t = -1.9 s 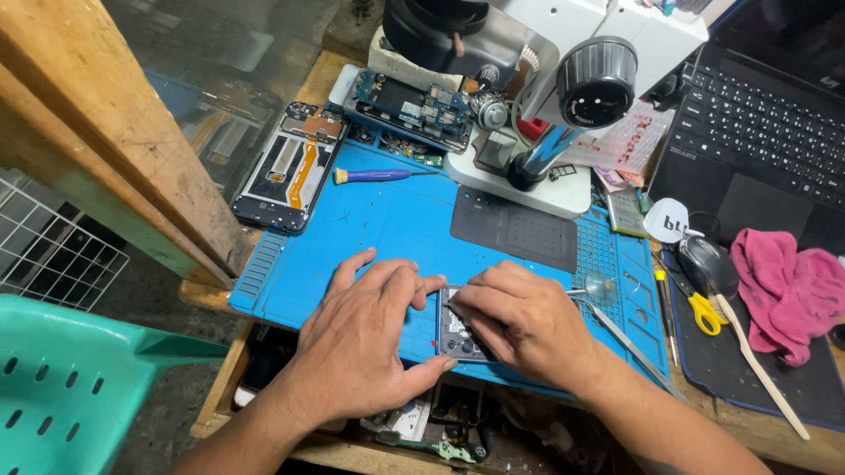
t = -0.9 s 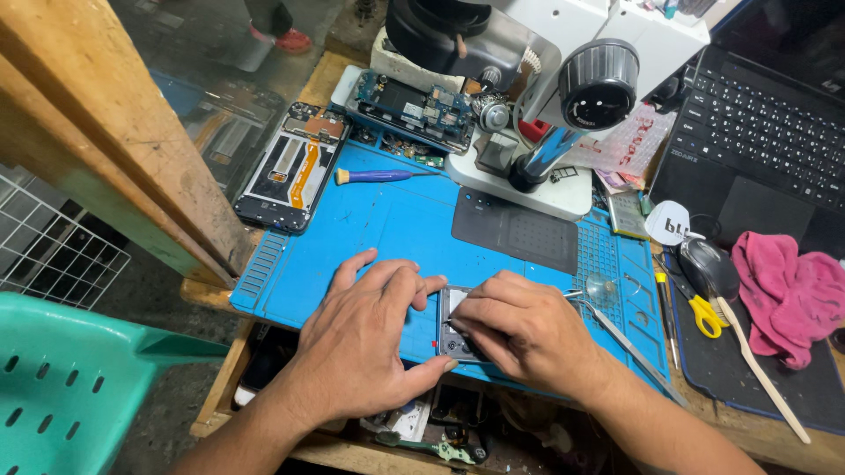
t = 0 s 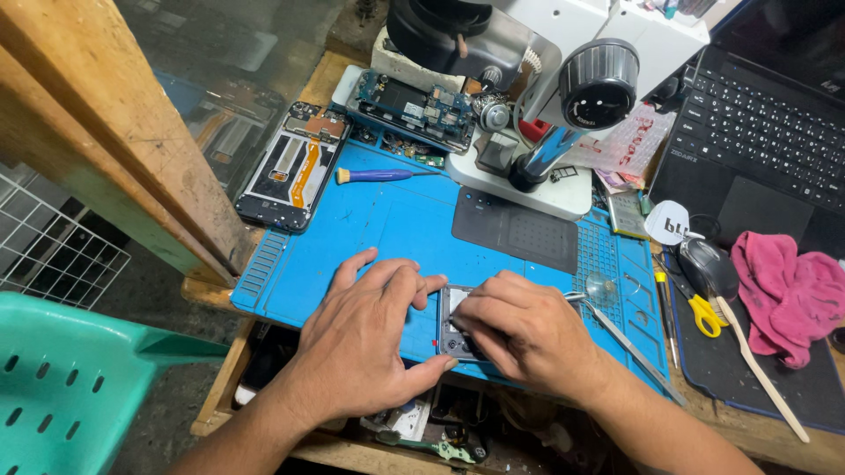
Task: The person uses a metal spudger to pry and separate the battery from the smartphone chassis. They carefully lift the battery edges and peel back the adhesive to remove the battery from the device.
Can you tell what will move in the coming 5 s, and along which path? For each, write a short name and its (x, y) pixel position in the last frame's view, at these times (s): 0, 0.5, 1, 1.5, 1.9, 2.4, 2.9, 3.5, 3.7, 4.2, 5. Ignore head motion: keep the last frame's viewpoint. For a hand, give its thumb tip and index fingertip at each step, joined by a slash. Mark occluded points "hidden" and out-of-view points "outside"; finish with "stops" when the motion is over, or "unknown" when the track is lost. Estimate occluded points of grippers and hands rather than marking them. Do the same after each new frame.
left hand: (443, 367)/(426, 297) (444, 366)/(429, 295) (443, 364)/(427, 291) (444, 367)/(429, 293) (445, 366)/(428, 295) (445, 369)/(432, 292) (444, 369)/(431, 293) (444, 368)/(429, 295) (446, 367)/(434, 288) (441, 367)/(430, 289) (438, 364)/(434, 280)
right hand: (472, 333)/(459, 311) (472, 336)/(461, 314) (472, 337)/(459, 312) (474, 338)/(461, 315) (473, 336)/(461, 311) (470, 323)/(465, 300) (467, 323)/(461, 301) (471, 325)/(461, 303) (468, 317)/(462, 297) (471, 351)/(455, 330) (471, 343)/(459, 319)

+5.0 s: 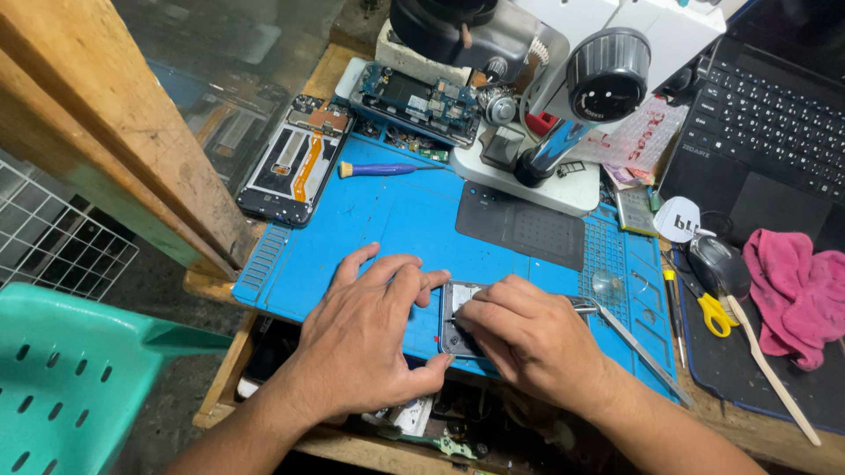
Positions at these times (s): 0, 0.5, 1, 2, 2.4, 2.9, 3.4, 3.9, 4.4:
opened smartphone with white battery: (467, 319) (466, 314) (466, 313) (467, 312) (478, 323) (531, 337) stops
left hand: (441, 360)/(439, 275) (441, 361)/(438, 276) (440, 361)/(437, 277) (441, 363)/(438, 279) (442, 366)/(437, 278) outside/(480, 473) outside outside outside
right hand: (476, 339)/(463, 316) (480, 342)/(463, 322) (487, 342)/(460, 322) (487, 347)/(459, 330) (507, 328)/(481, 301) outside/(520, 469) outside outside (621, 453)/(640, 441)

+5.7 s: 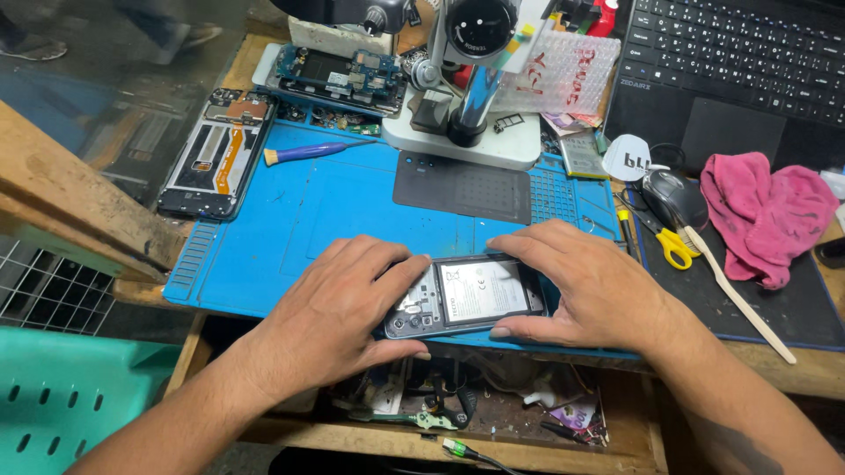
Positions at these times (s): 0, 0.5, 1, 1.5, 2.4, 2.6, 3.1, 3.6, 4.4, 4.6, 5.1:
opened smartphone with white battery: (465, 296) (476, 303) (464, 296) (463, 340) (463, 281) (461, 285) (463, 288) (463, 287) (458, 280) stops
metal spudger blade tool: hidden hidden hidden (635, 357) (599, 350) (591, 351) (507, 368) (561, 240) (553, 229) stops
left hand: (417, 358)/(422, 263) (427, 349)/(421, 291) (416, 332)/(417, 280) (447, 394)/(448, 338) (455, 299)/(442, 265) (450, 307)/(435, 271) (436, 308)/(405, 244) (426, 351)/(432, 310) (419, 345)/(430, 311) stops
right hand: (501, 333)/(496, 245) (508, 348)/(497, 257) (520, 315)/(528, 289) (509, 413)/(507, 392) (486, 380)/(469, 343) (483, 392)/(463, 347) (501, 372)/(489, 311) (450, 268)/(449, 250) (445, 267)/(445, 249) stops

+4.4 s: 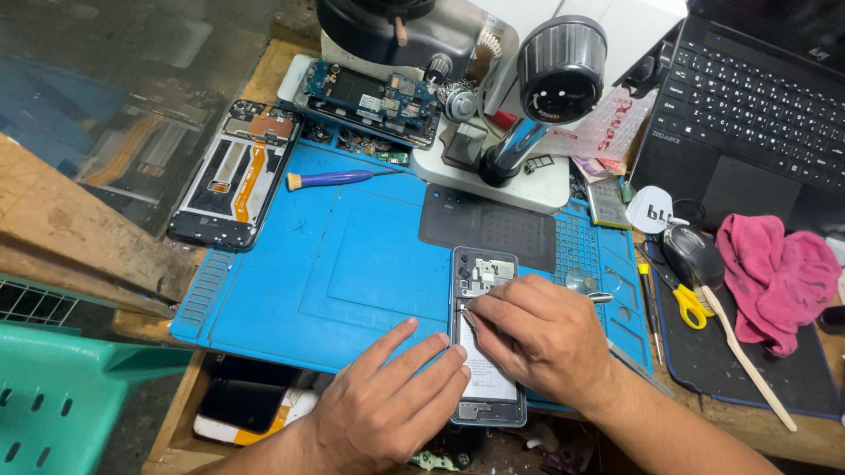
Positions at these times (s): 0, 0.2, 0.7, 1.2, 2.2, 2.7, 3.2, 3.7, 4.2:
left hand: (444, 408)/(457, 370) (444, 409)/(457, 372) (444, 409)/(457, 372) (442, 408)/(456, 372) (444, 411)/(457, 374) (444, 410)/(456, 374) (444, 408)/(456, 374) (470, 443)/(451, 380) (467, 437)/(449, 381)

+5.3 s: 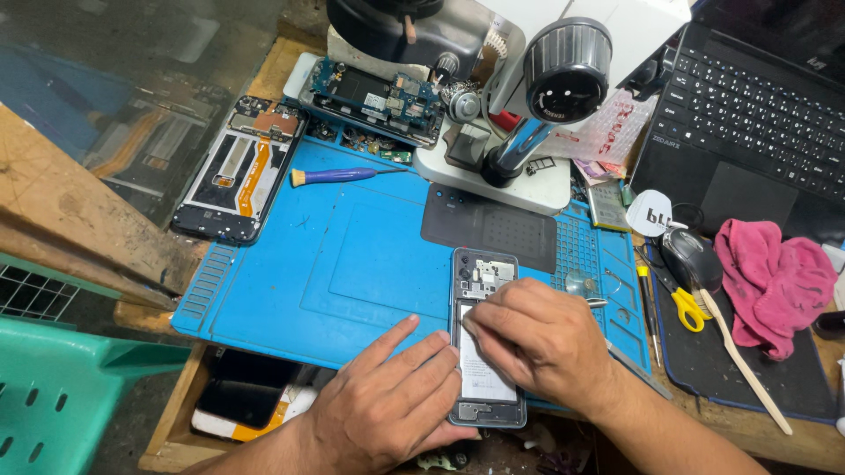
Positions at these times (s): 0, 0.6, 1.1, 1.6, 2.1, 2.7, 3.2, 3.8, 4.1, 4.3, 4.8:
opened smartphone with white battery: (487, 339) (486, 338) (487, 340) (487, 340) (485, 340) (502, 372) (502, 372) (524, 393) (516, 384) (531, 418) (536, 407)
metal spudger blade tool: (591, 303) (594, 311) (595, 316) (594, 316) (597, 335) (593, 443) (589, 391) (586, 341) (611, 322) stops
left hand: (467, 434)/(454, 377) (466, 438)/(453, 379) (472, 440)/(450, 374) (470, 438)/(442, 365) (470, 438)/(429, 383) outside outside (468, 412)/(485, 415) (478, 396)/(494, 405) (493, 433)/(514, 431) outside
right hand: (472, 327)/(475, 313) (472, 340)/(470, 323) (473, 337)/(475, 318) (472, 344)/(470, 325) (474, 376)/(467, 352) outside outside (595, 393)/(616, 365) outside/(562, 443) outside/(515, 424) (565, 421)/(531, 402)

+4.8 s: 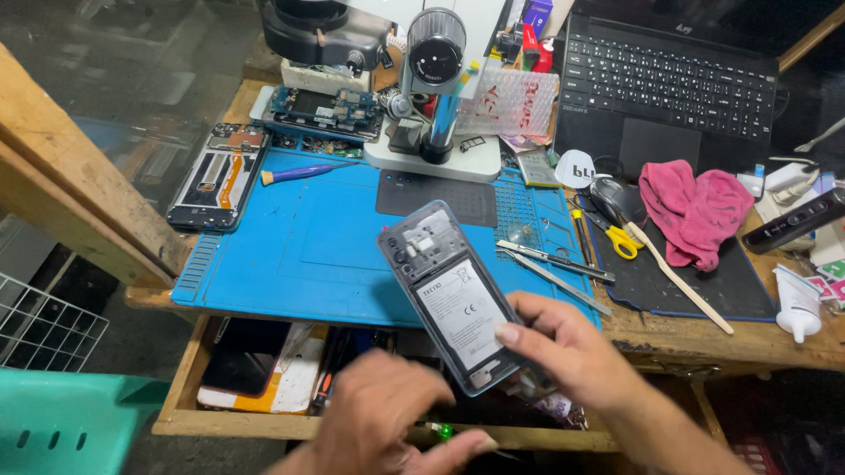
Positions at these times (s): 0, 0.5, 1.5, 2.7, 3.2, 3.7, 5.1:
opened smartphone with white battery: (453, 296) (443, 277) (432, 267) (414, 271) stops
small black SIM tray: (471, 142) (471, 142) hidden (486, 207) (471, 226) (455, 220) (456, 222)
left hand: (478, 432)/(455, 390) (450, 332)/(457, 235) (447, 313)/(435, 239) (450, 231)/(450, 216) (394, 206)/(392, 205) (430, 214)/(435, 195) (441, 224)/(434, 215)
right hand: (501, 328)/(476, 324) (476, 274)/(466, 280) (462, 145)/(469, 144) (494, 189)/(486, 198) (474, 234)/(474, 220) (460, 226)/(455, 211) (461, 221)/(465, 217)

